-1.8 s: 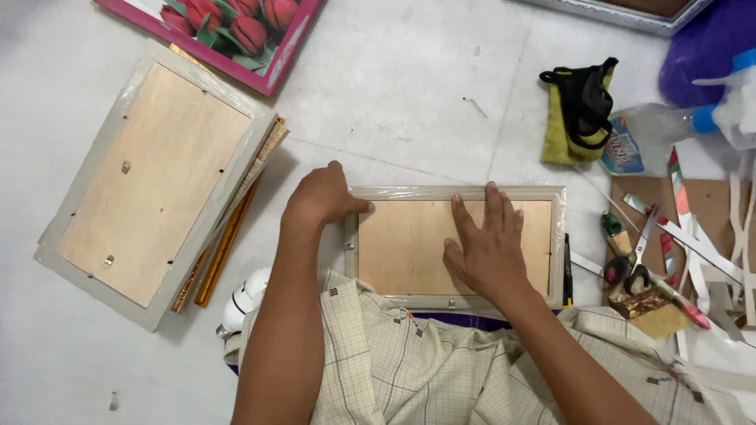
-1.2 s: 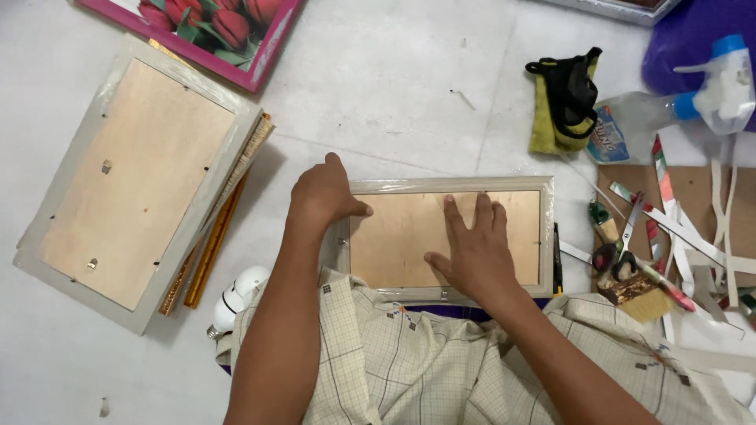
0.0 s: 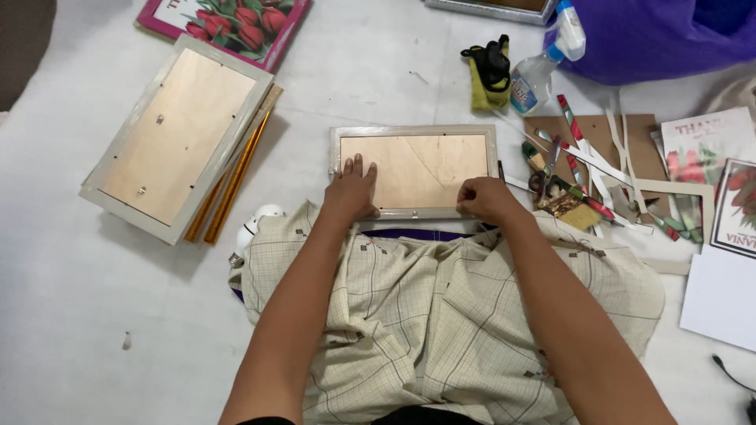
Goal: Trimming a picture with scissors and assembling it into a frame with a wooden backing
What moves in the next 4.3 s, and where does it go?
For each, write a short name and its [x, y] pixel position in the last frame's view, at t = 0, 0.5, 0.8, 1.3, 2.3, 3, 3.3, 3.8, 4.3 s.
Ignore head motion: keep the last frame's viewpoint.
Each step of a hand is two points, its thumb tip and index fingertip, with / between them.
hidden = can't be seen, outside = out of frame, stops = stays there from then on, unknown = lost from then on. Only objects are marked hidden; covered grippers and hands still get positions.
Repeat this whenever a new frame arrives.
left hand: [377, 215]/[374, 167] [385, 196]/[367, 159] [394, 207]/[394, 158] [406, 180]/[416, 150] [407, 169]/[417, 154] [403, 190]/[417, 154] [382, 221]/[411, 164] stops
right hand: [460, 210]/[461, 204] [447, 188]/[460, 161] [439, 192]/[446, 146] [443, 188]/[443, 147] [445, 190]/[442, 140] [448, 200]/[455, 166] [459, 218]/[457, 167] stops

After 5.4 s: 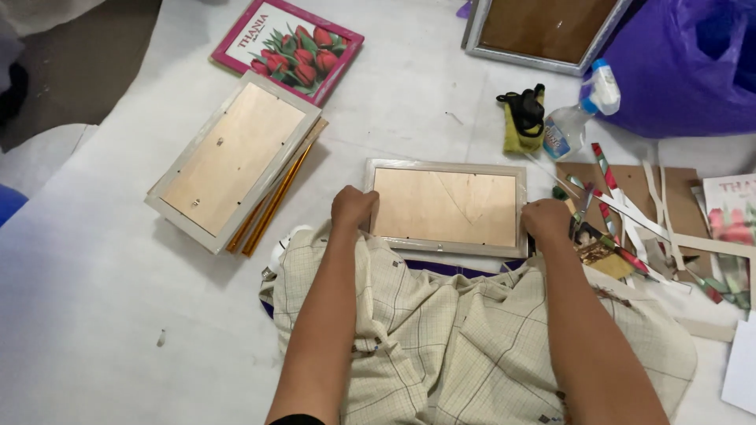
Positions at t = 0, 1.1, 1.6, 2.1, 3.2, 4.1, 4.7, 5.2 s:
black picture frame with wooden backing and tulip picture: [445, 209] [447, 194] [450, 193] [447, 189] [444, 192] [435, 256] [309, 247] [296, 221]
left hand: [375, 198]/[361, 197] [378, 216]/[363, 201] [379, 216]/[363, 205] [394, 209]/[376, 185] [386, 183]/[363, 190] [324, 270]/[295, 258] [211, 350]/[220, 302] [250, 298]/[240, 272]
right hand: [529, 222]/[534, 216] [505, 233]/[516, 219] [507, 234]/[518, 219] [504, 229]/[521, 208] [518, 210]/[523, 213] [541, 219]/[512, 215] [442, 230]/[434, 183] [439, 211]/[364, 208]

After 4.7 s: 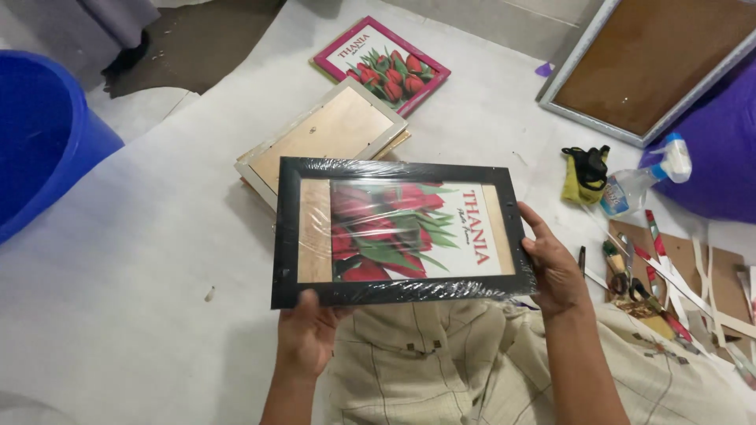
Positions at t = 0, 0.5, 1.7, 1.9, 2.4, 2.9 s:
black picture frame with wooden backing and tulip picture: [403, 231] [387, 208] [318, 147] [319, 148] [326, 147] [333, 147]
left hand: [310, 296]/[318, 258] [334, 266]/[325, 242] [301, 185]/[301, 181] [300, 185]/[307, 183] [303, 193]/[312, 188] [303, 202]/[312, 199]
right hand: [525, 247]/[519, 206] [524, 229]/[446, 214] [399, 278]/[376, 285] [401, 278]/[377, 285] [403, 278]/[380, 283] [407, 277]/[388, 283]

